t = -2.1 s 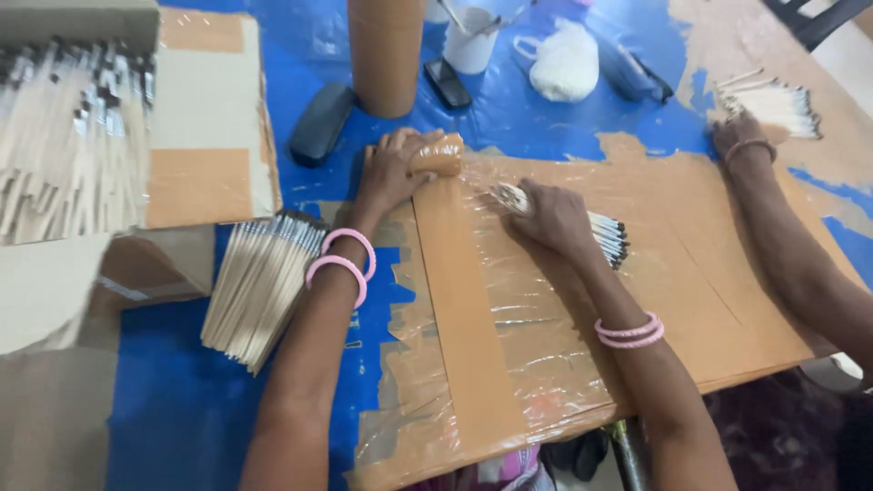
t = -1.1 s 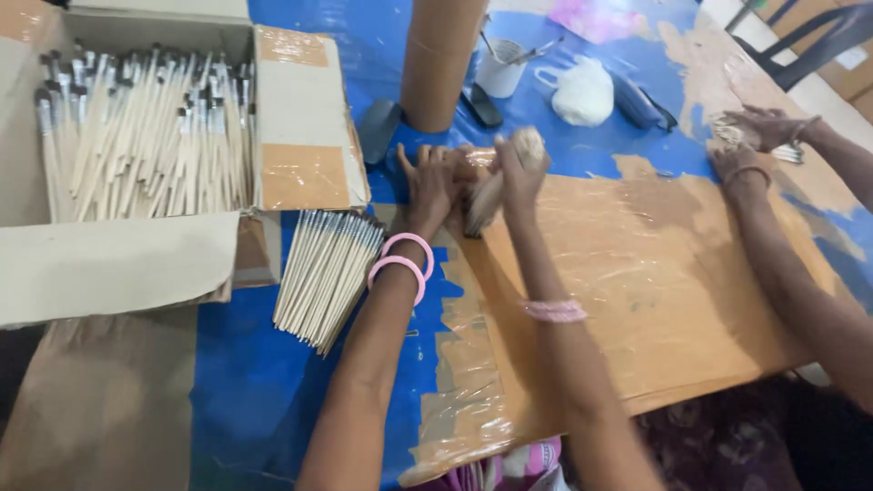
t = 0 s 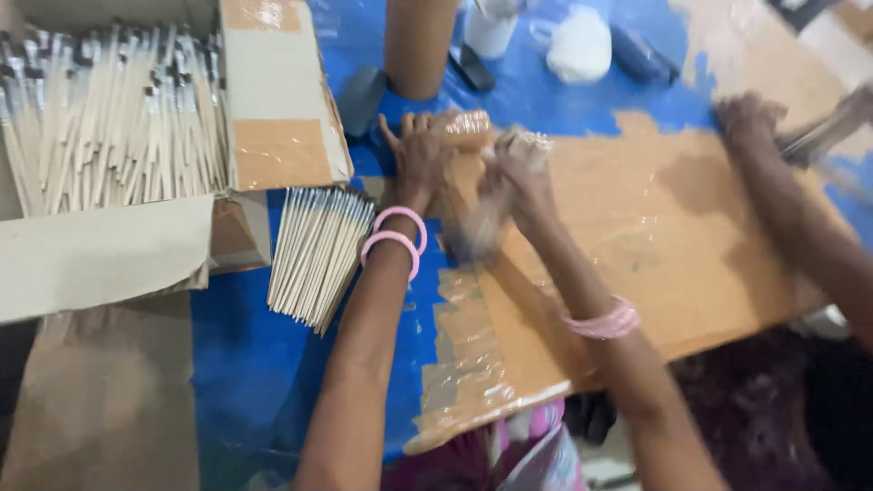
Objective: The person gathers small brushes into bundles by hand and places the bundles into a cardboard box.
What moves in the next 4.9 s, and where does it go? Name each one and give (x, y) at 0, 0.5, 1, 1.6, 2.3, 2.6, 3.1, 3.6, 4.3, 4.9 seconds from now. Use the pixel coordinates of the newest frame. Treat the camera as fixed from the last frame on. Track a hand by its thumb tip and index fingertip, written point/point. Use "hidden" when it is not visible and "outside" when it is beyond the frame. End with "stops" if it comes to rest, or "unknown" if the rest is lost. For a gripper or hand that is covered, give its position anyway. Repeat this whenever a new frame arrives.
bundle of small wooden brushes: (499, 199) (586, 318) (601, 329) (564, 230) (625, 396) (445, 257) (440, 262) (440, 226) (601, 299) (576, 277)
right hand: (496, 168)/(501, 168) (579, 314)/(586, 308) (609, 323)/(621, 314) (552, 228)/(549, 217) (601, 388)/(592, 375) (453, 280)/(451, 260) (453, 282)/(444, 260) (443, 252)/(436, 220) (591, 300)/(607, 290) (573, 244)/(562, 251)

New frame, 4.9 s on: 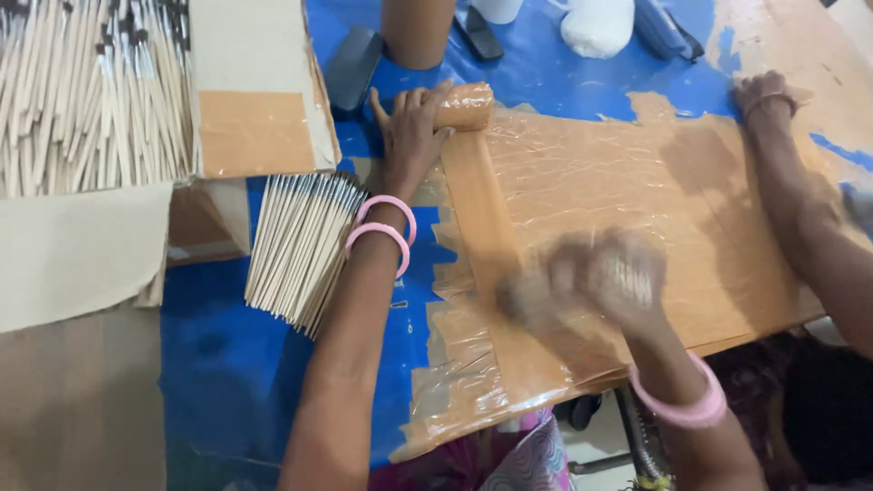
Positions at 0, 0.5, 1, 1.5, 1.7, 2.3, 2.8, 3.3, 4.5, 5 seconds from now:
bundle of small wooden brushes: (580, 286) (503, 235) (579, 288) (487, 204) (592, 427) (629, 304) (589, 364) (486, 122) (477, 150) (590, 363)
right hand: (581, 250)/(568, 255) (511, 207)/(512, 204) (585, 243)/(579, 245) (491, 171)/(486, 165) (550, 357)/(549, 345) (579, 297)/(600, 297) (589, 373)/(606, 351) (474, 82)/(491, 77) (458, 123)/(469, 108) (565, 371)/(576, 366)

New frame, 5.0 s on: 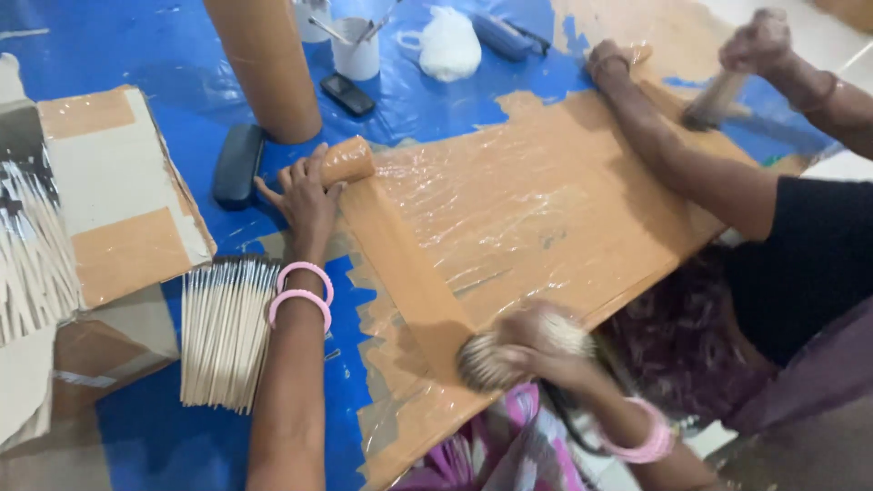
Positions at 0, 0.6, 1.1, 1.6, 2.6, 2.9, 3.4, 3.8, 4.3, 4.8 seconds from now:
bundle of small wooden brushes: (522, 349) (362, 211) (522, 351) (342, 185) (473, 335) (431, 258) (402, 284) (516, 354) (345, 200) (552, 415)
left hand: (343, 190)/(325, 149) (329, 182)/(325, 158) (345, 195)/(327, 155) (329, 184)/(321, 167) (340, 196)/(321, 154) stops
right hand: (504, 365)/(512, 357) (331, 199)/(333, 179) (506, 368)/(507, 350) (312, 199)/(315, 187) (457, 334)/(464, 316) (406, 253)/(420, 241) (383, 262)/(380, 244) (497, 367)/(510, 362) (324, 192)/(328, 183) (526, 444)/(545, 431)

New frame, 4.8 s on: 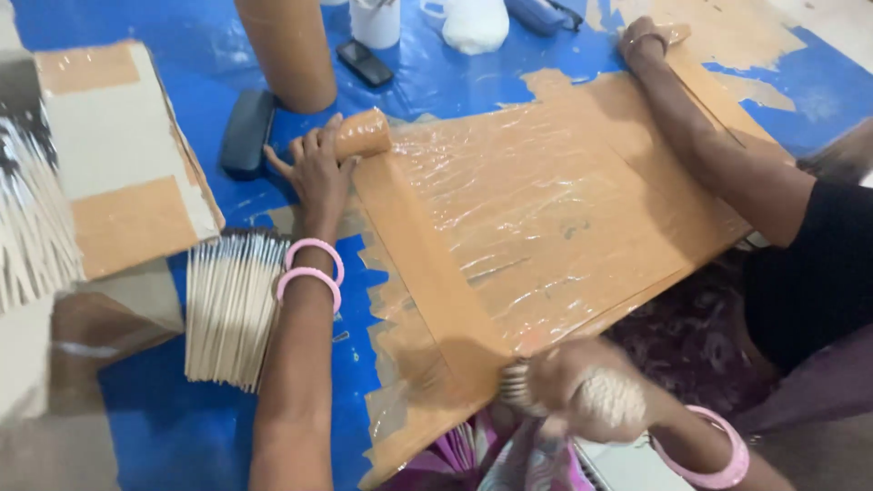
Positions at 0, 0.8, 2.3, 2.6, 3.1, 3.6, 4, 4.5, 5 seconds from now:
bundle of small wooden brushes: (573, 396) (518, 171) (525, 168) stops
bundle of small wooden brushes: (232, 310) (232, 310) (296, 288) (265, 235) (334, 205) (465, 189) (478, 227) (391, 200) (530, 371)
left hand: (355, 163)/(336, 116) (359, 158)/(342, 111) (308, 317)/(253, 250) (271, 262)/(239, 222) (356, 238)/(354, 233) (394, 151)/(375, 130) (382, 154)/(365, 109) (375, 155)/(362, 117) (372, 158)/(362, 111)
right hand: (546, 423)/(565, 411) (447, 191)/(452, 147) (468, 183)/(464, 156) (470, 185)/(466, 164) (467, 192)/(462, 160) (450, 209)/(447, 189) (443, 250)/(448, 229) (365, 151)/(374, 137) (519, 361)/(528, 336)

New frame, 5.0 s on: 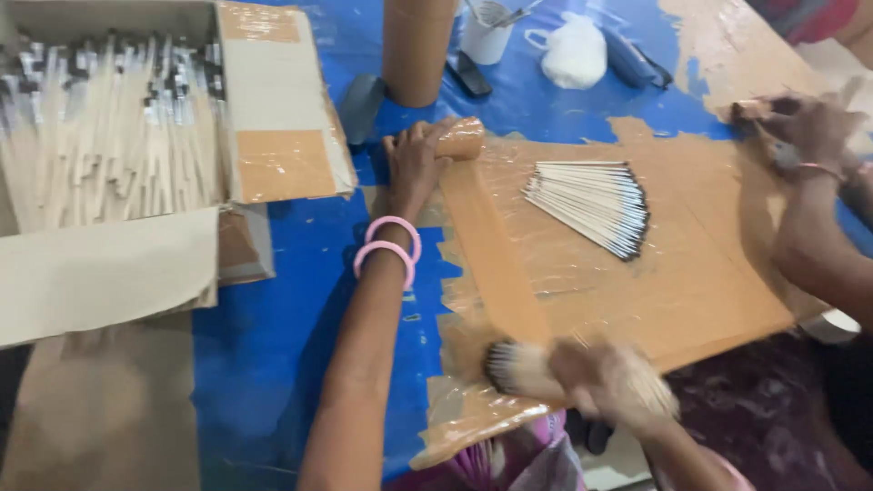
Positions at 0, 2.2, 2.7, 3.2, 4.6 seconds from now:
bundle of small wooden brushes: (580, 381) (616, 331) (555, 259) (500, 274) (467, 199)
left hand: (448, 161)/(451, 116) (439, 159)/(443, 113) stops
right hand: (562, 375)/(573, 353) (587, 338)/(599, 324) (554, 235)/(547, 241) (495, 252)/(491, 240) (462, 205)/(459, 191)

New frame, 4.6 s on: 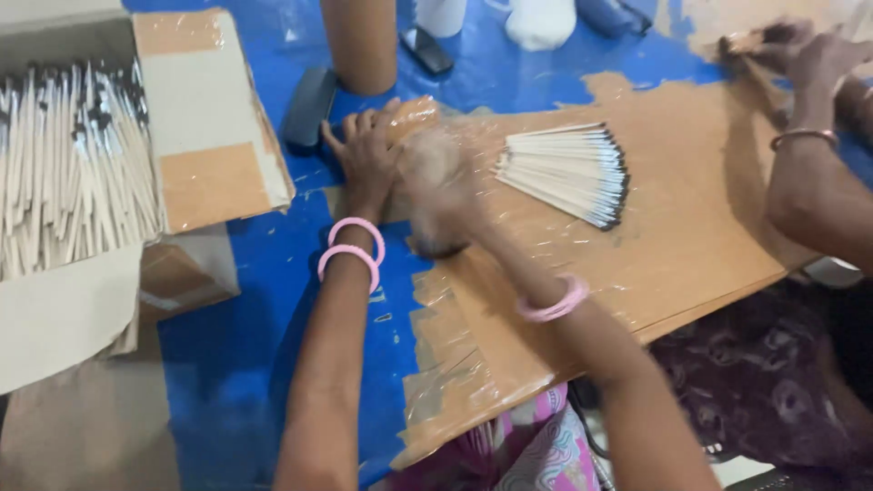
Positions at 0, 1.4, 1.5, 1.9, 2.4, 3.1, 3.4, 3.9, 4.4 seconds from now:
bundle of small wooden brushes: (435, 191) (500, 202) (439, 178) (522, 355) (493, 204) (649, 392) (580, 255) (578, 364) (436, 126)
right hand: (430, 198)/(427, 183) (489, 199)/(493, 194) (418, 138)/(434, 126) (499, 309)/(494, 301) (488, 185)/(490, 194) (591, 421)/(603, 403) (532, 259)/(545, 254) (542, 367)/(560, 343) (410, 98)/(420, 93)

